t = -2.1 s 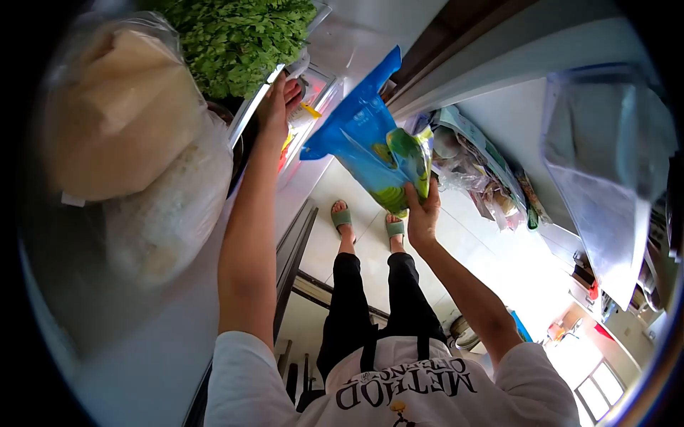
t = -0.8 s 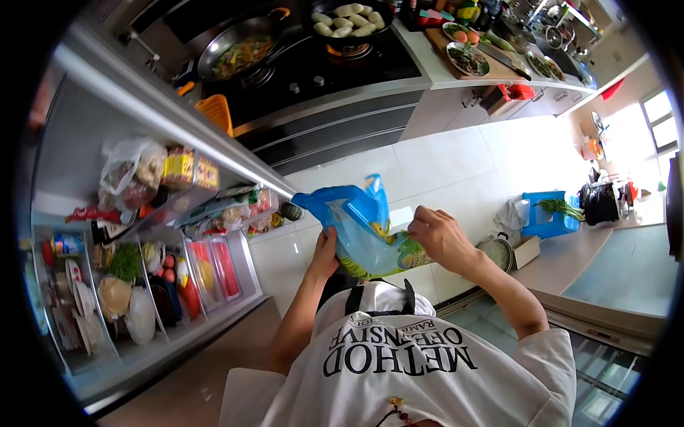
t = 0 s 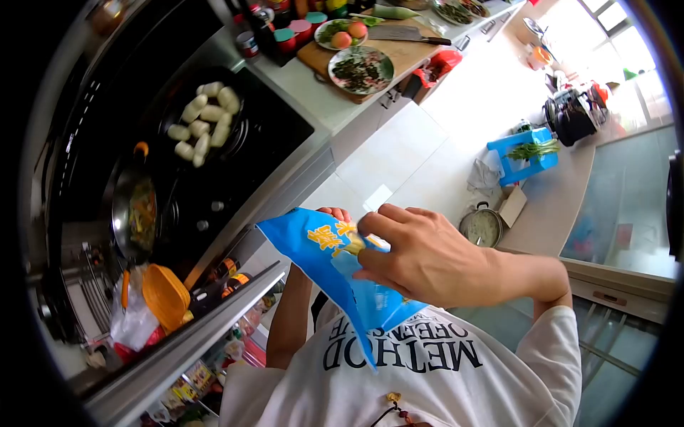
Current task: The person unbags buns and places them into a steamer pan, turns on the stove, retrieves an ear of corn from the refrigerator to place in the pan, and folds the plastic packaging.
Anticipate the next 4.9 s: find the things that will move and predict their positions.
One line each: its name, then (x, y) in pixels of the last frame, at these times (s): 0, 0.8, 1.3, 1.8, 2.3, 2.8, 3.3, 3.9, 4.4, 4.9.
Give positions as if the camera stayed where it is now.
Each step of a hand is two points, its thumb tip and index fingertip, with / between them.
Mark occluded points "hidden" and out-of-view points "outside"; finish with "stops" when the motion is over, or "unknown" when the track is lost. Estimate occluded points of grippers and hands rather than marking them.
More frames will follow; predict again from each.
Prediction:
blue plastic corn bag: (337, 267) (454, 112) (436, 116) (458, 128) (467, 124) (467, 63) (444, 37) (434, 67) (434, 69) (438, 72)
yellow husked ear of corn: hidden hidden hidden hidden (470, 91) (496, 0) outside (547, 15) (556, 24) (564, 39)
left hand: (303, 229)/(330, 209) (420, 104)/(432, 103) (421, 127)/(411, 107) (422, 111)/(440, 121) (441, 106)/(449, 109) (437, 40)/(451, 44) (420, 21)/(434, 20) (411, 29)/(424, 28) (410, 31)/(422, 29) (405, 28)/(418, 26)
right hand: (371, 278)/(377, 260) (528, 115)/(518, 111) (495, 120)/(472, 117) (473, 103)/(452, 84) (474, 96)/(467, 90) (515, 10)/outside (545, 1)/outside (587, 20)/(579, 10) (599, 26)/(587, 16) (591, 35)/(594, 35)

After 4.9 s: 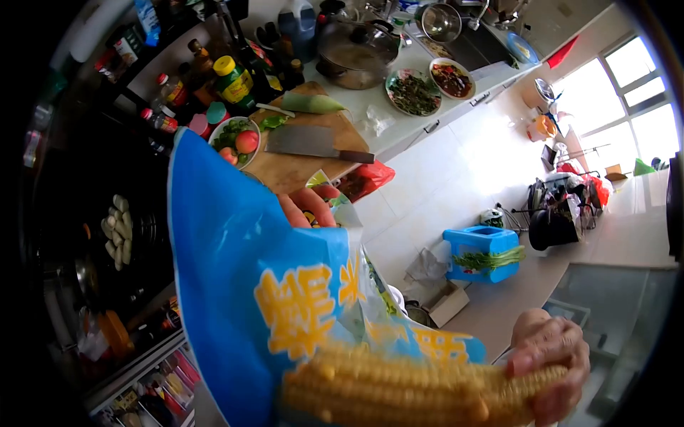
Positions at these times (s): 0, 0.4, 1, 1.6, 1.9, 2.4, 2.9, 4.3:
blue plastic corn bag: (267, 278) (234, 267) (177, 349) (181, 350) (181, 339) (142, 323) (147, 302) (142, 313)
yellow husked ear of corn: (417, 391) (295, 403) (171, 411) (135, 404) (105, 391) (68, 242) (95, 201) (98, 221)
left hand: (252, 193)/(273, 185) (219, 245)/(239, 238) (153, 339)/(157, 326) (156, 337)/(163, 324) (158, 331)/(162, 311) (128, 325)/(131, 309) (132, 309)/(136, 295) (127, 315)/(130, 301)
right hand: (521, 402)/(527, 403) outside (182, 408)/(165, 400) (150, 410)/(136, 403) (116, 390)/(100, 380) (73, 222)/(68, 208) (99, 185)/(98, 177) (104, 209)/(101, 208)

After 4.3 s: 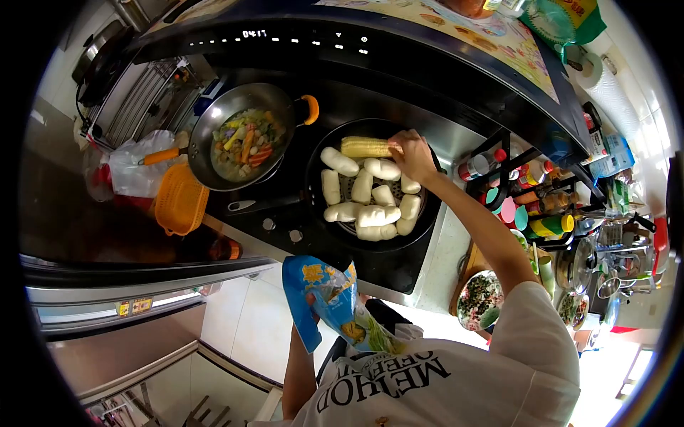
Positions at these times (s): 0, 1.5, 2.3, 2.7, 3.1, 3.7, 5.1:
blue plastic corn bag: (329, 302) (275, 324) (308, 346) (260, 356) (208, 340) (242, 317) (283, 309)
upper refrigerator door: (118, 246) (118, 244) (95, 304) (122, 257) (122, 257) (122, 257) hidden
left hand: (293, 279)/(307, 263) (208, 284)/(206, 277) (188, 348)/(180, 339) (226, 372)/(217, 346) (207, 351)/(201, 321) (240, 319)/(231, 306) (282, 306)/(291, 298)
right hand: (393, 153)/(388, 143) (269, 340)/(287, 307) (308, 361)/(314, 338) (268, 363)/(263, 344) (215, 345)/(213, 330) (269, 310)/(268, 306) (295, 266)/(295, 267)

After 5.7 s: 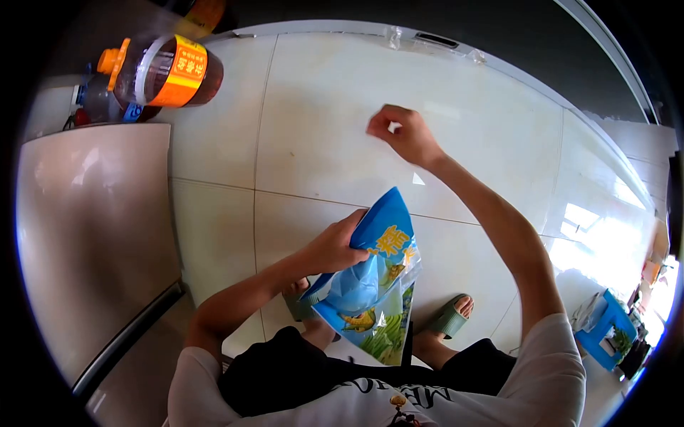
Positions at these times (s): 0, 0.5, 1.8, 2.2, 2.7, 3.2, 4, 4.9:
blue plastic corn bag: (374, 278) (368, 291) (368, 305) (356, 288) (355, 289) (361, 282) (348, 289) (354, 288)
left hand: (365, 256)/(372, 217) (366, 268)/(379, 230) (365, 291)/(388, 260) (355, 270)/(374, 244) (353, 261)/(369, 236) (356, 266)/(376, 240) (359, 262)/(374, 238) (275, 266)/(258, 241)
right hand: (374, 131)/(373, 130) (376, 266)/(375, 266) (309, 156)/(302, 157) (315, 173)/(310, 174) (355, 232)/(344, 232) (379, 165)/(377, 164) (369, 278)/(363, 279) (372, 270)/(378, 262)

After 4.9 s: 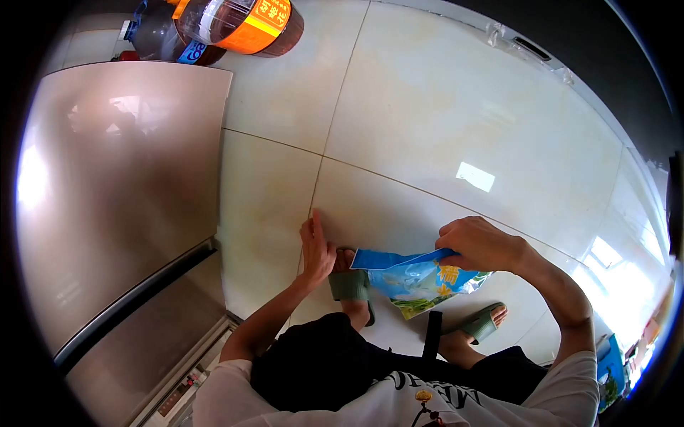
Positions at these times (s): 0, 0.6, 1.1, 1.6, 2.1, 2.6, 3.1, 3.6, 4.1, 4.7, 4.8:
blue plastic corn bag: (420, 279) (430, 291) (428, 293) (426, 293) (430, 291) (447, 278) (442, 268) (461, 290) (477, 309) (479, 315) (479, 316)
left hand: (327, 238)/(316, 210) (349, 231)/(349, 197) (314, 266)/(298, 238) (314, 260)/(296, 234) (313, 258)/(298, 228) (427, 274)/(439, 268) (293, 140)/(282, 117) (252, 127)/(239, 102) (355, 139)/(371, 102) (352, 150)/(371, 118) (350, 155)/(368, 124)
right hand: (443, 263)/(449, 256) (458, 278)/(464, 270) (456, 281)/(463, 273) (456, 281)/(463, 273) (460, 275)/(463, 268) (457, 259)/(459, 249) (463, 249)/(467, 242) (491, 278)/(497, 275) (506, 304)/(507, 301) stops

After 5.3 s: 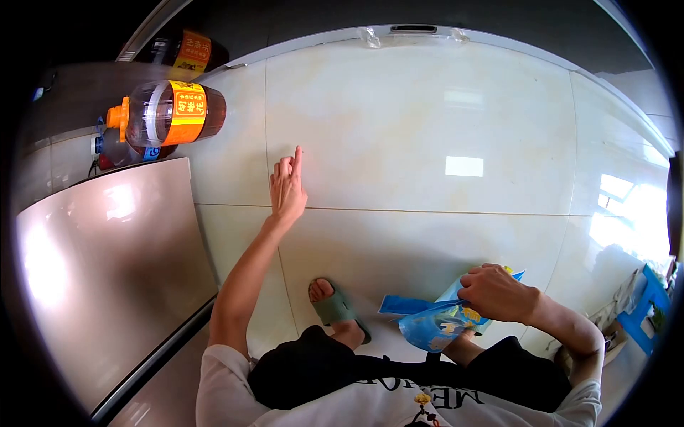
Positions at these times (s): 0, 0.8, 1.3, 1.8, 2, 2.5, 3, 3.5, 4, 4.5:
blue plastic corn bag: (440, 318) (444, 324) (446, 325) (466, 293) (477, 287) (499, 280) (513, 267) (480, 137) (478, 137) (472, 131)
left hand: (293, 180)/(298, 149) (377, 204)/(383, 175) (408, 213)/(420, 189) (425, 240)/(448, 236) (470, 281)/(476, 283) (491, 261)/(500, 255) (492, 262)/(499, 259) (448, 151)/(461, 140) (459, 143)/(469, 130) (453, 133)/(463, 121)
right hand: (472, 303)/(470, 300) (472, 305)/(471, 303) (474, 306)/(473, 303) (486, 285)/(489, 272) (493, 275)/(496, 264) (513, 258)/(514, 253) (547, 181)/(551, 158) (543, 178)/(550, 155) (525, 194)/(528, 170) (510, 198)/(511, 172)

